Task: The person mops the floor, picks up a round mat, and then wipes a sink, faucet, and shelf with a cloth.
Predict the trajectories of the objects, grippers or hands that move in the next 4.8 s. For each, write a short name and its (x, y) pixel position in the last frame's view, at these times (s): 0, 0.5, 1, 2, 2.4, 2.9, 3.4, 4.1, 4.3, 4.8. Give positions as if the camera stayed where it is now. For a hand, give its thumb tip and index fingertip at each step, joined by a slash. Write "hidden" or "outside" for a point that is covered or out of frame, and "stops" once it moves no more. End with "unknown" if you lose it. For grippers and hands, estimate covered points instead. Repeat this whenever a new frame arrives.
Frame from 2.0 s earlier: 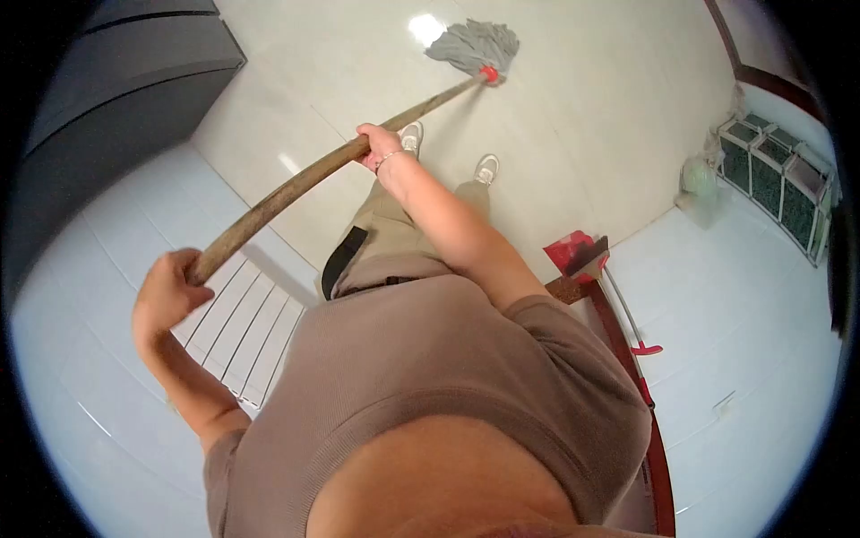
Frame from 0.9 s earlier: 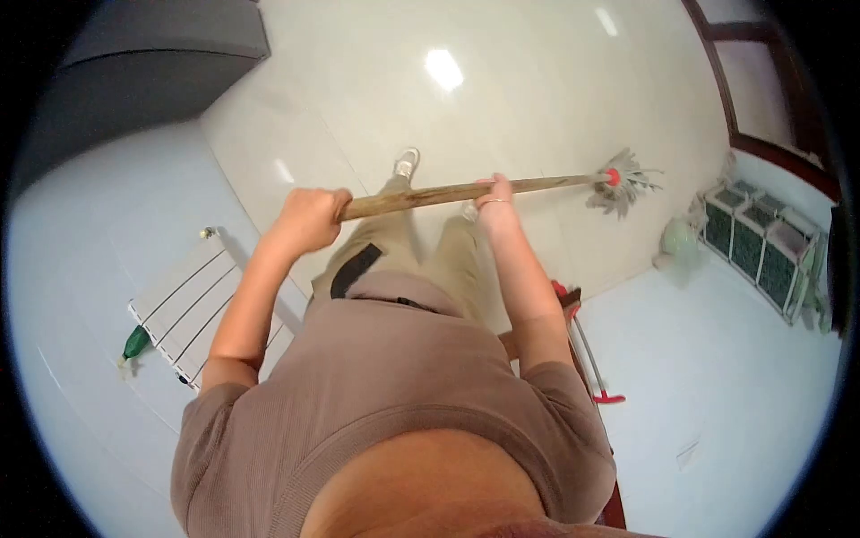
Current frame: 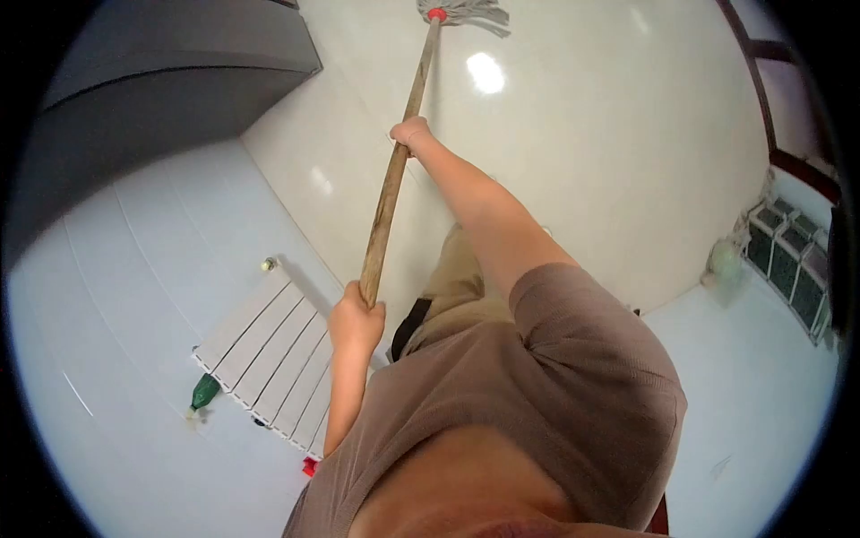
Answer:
wooden-handled string mop: (414, 105) (500, 219) (621, 318) (375, 256) (372, 290) (520, 320) (536, 331) (308, 262) (290, 287) (400, 306)
left hand: (372, 307)/(358, 294) (337, 429)/(327, 403) (547, 387)/(543, 373) (290, 440)/(278, 421) (244, 453)/(238, 433) (429, 420)/(427, 407) (434, 390)/(439, 376) (269, 428)/(258, 413) (247, 447)/(236, 430) (238, 430)/(236, 415)
right hand: (395, 130)/(409, 127) (438, 218)/(445, 212) (590, 275)/(588, 276) (342, 242)/(344, 240) (330, 267)/(334, 265) (518, 265)/(514, 268) (563, 282)/(561, 285) (296, 255)/(301, 252) (273, 287)/(279, 284) (352, 284)/(358, 282)

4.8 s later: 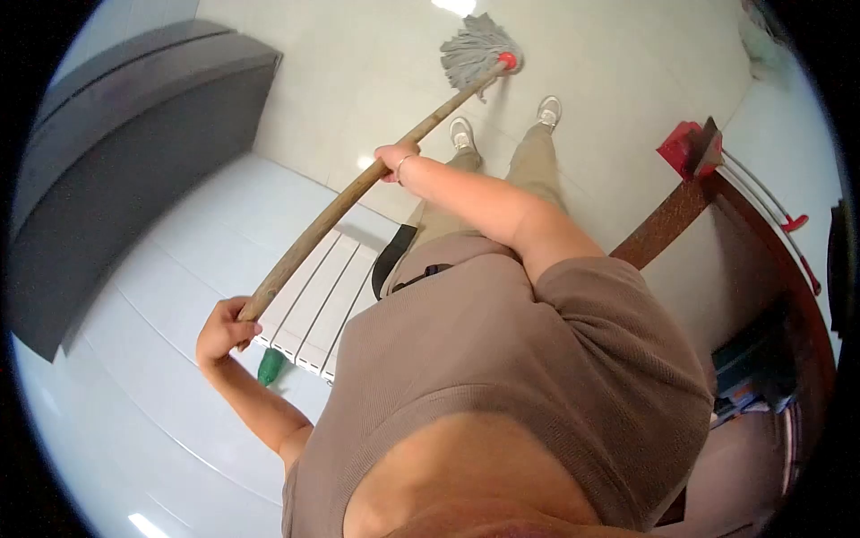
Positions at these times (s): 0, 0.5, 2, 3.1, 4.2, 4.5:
wooden-handled string mop: (419, 132) (634, 96) (600, 212) (672, 197) (669, 195) (667, 174)
left hand: (258, 325)/(260, 313) (593, 165)/(574, 149) (698, 100)/(698, 99) (700, 120)/(704, 123) (667, 174)/(663, 166) (641, 130)/(636, 114)
right hand: (377, 152)/(386, 152) (620, 65)/(620, 68) (585, 204)/(583, 203) (650, 137)/(647, 138) (664, 182)/(654, 185) (656, 159)/(648, 164)

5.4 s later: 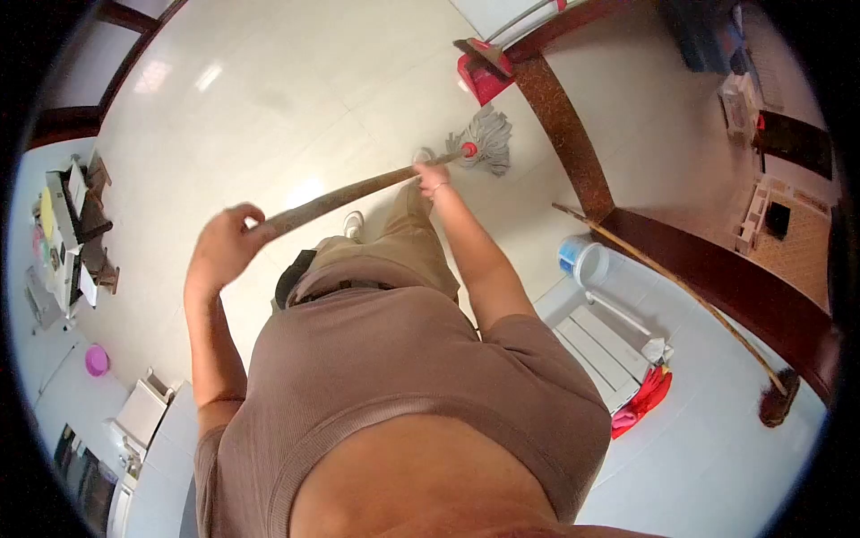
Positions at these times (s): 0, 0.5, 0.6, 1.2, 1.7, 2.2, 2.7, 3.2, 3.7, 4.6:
wooden-handled string mop: (398, 176) (472, 43) (488, 25) outside outside (488, 5) (449, 18) (510, 61) (546, 101) (577, 84)
red dustpan and broom set: (485, 70) (485, 70) (485, 70) (486, 68) (507, 84) (550, 130) (537, 206) (521, 241) (554, 246) (538, 230)
left hand: (267, 228)/(257, 221) (362, 9)/(340, 16) outside outside outside outside outside outside outside outside
right hand: (414, 162)/(420, 168) (546, 41)/(562, 43) (551, 29)/(569, 30) (564, 17)/(566, 14) (611, 62)/(612, 60) (651, 146)/(651, 149) (630, 216)/(633, 216) (624, 272)/(625, 273) (626, 287)/(627, 287) (597, 247)/(592, 243)

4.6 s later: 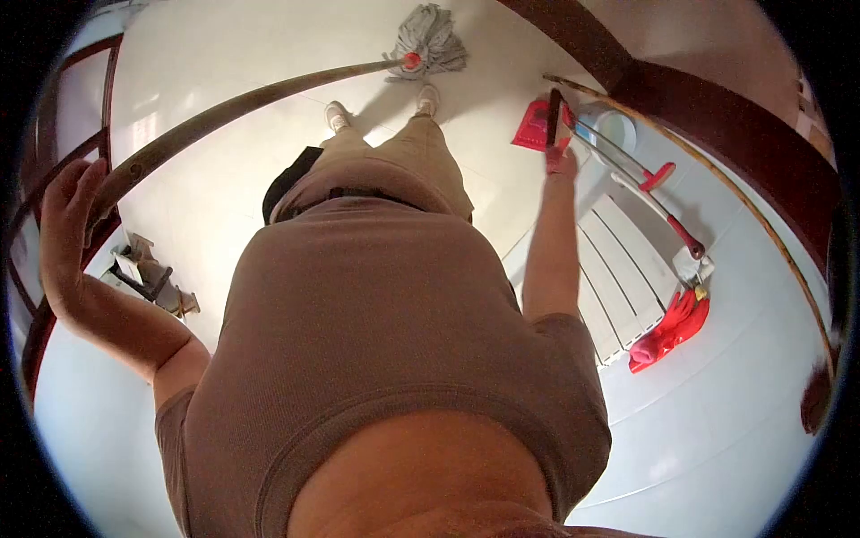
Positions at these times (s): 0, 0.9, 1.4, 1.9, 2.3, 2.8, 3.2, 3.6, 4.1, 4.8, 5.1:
wooden-handled string mop: (275, 91) (239, 106) (252, 5) outside outside (254, 3) (142, 64) (93, 108) (87, 108) (189, 87) (128, 87)
left hand: (97, 168)/(99, 174) (126, 201)/(126, 185) (137, 92)/(143, 84) outside outside (126, 59)/(140, 43) (64, 161)/(68, 143) (53, 230)/(55, 211) (31, 215)/(35, 194) (98, 105)/(107, 98) (45, 148)/(51, 133)
right hand: (574, 140)/(566, 138) (311, 69)/(305, 77) outside outside outside outside/(324, 0) (196, 35)/(197, 38) (119, 76)/(123, 76) (114, 75)/(117, 77) (259, 73)/(255, 76) (183, 68)/(186, 69)

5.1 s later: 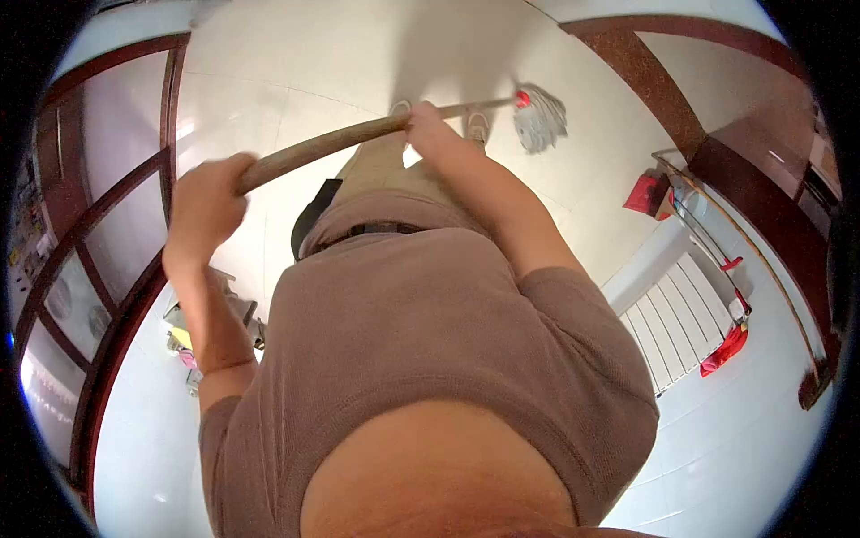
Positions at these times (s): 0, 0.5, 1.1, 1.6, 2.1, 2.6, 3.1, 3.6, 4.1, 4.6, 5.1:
wooden-handled string mop: (392, 124) (261, 72) (454, 134) (500, 194) (348, 100) (384, 81) (605, 202) (612, 243) (621, 271) (628, 325) (584, 348)
left hand: (237, 185)/(255, 158) (110, 222)/(110, 187) (287, 80)/(306, 75) (449, 148)/(452, 148) (119, 179)/(131, 162) (176, 120)/(187, 104) (600, 218)/(608, 208) (616, 249)/(618, 242) (614, 284)/(615, 274) (644, 333)/(644, 330) (605, 350)/(605, 348)
right hand: (411, 109)/(411, 111) (295, 42)/(297, 46) (483, 130)/(477, 130) (503, 188)/(500, 188) (360, 75)/(356, 77) (417, 70)/(408, 73) (596, 169)/(592, 169) (606, 219)/(604, 221) (623, 252)/(620, 253) (627, 310)/(625, 307) (577, 336)/(575, 336)

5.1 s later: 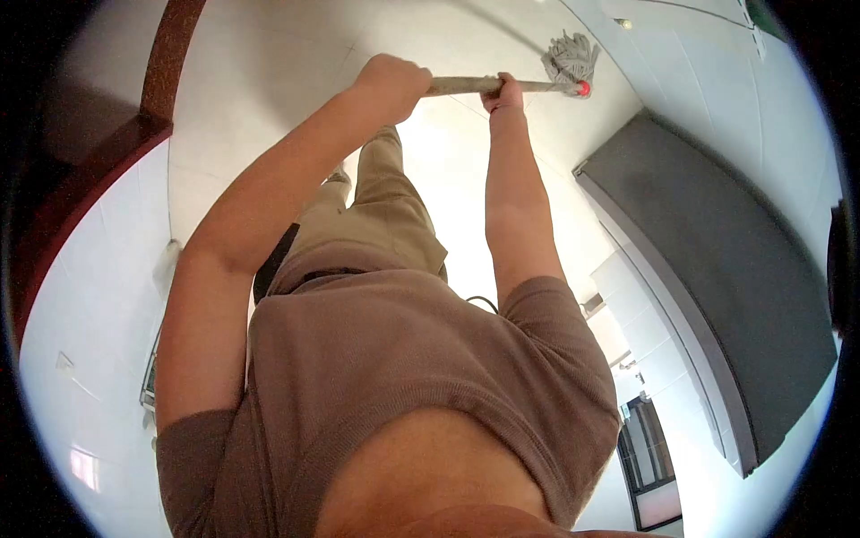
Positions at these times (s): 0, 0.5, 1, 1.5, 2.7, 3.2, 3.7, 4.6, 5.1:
wooden-handled string mop: (481, 85) (297, 185) (243, 227) (392, 175) (345, 277) (337, 297) (518, 214) (444, 300) (339, 362)
left hand: (401, 90)/(409, 81) (208, 269)/(211, 259) (221, 383)/(215, 368) (321, 312)/(318, 293) (292, 384)/(292, 375) (310, 421)/(308, 413) (474, 309)/(476, 301) (383, 353)/(386, 349) (291, 419)/(292, 412)
right hand: (500, 69)/(496, 74) (316, 145)/(321, 150) (231, 236)/(237, 231) (379, 125)/(385, 125) (345, 234)/(346, 234) (313, 286)/(317, 286) (509, 160)/(509, 159) (448, 259)/(450, 261) (344, 318)/(343, 322)

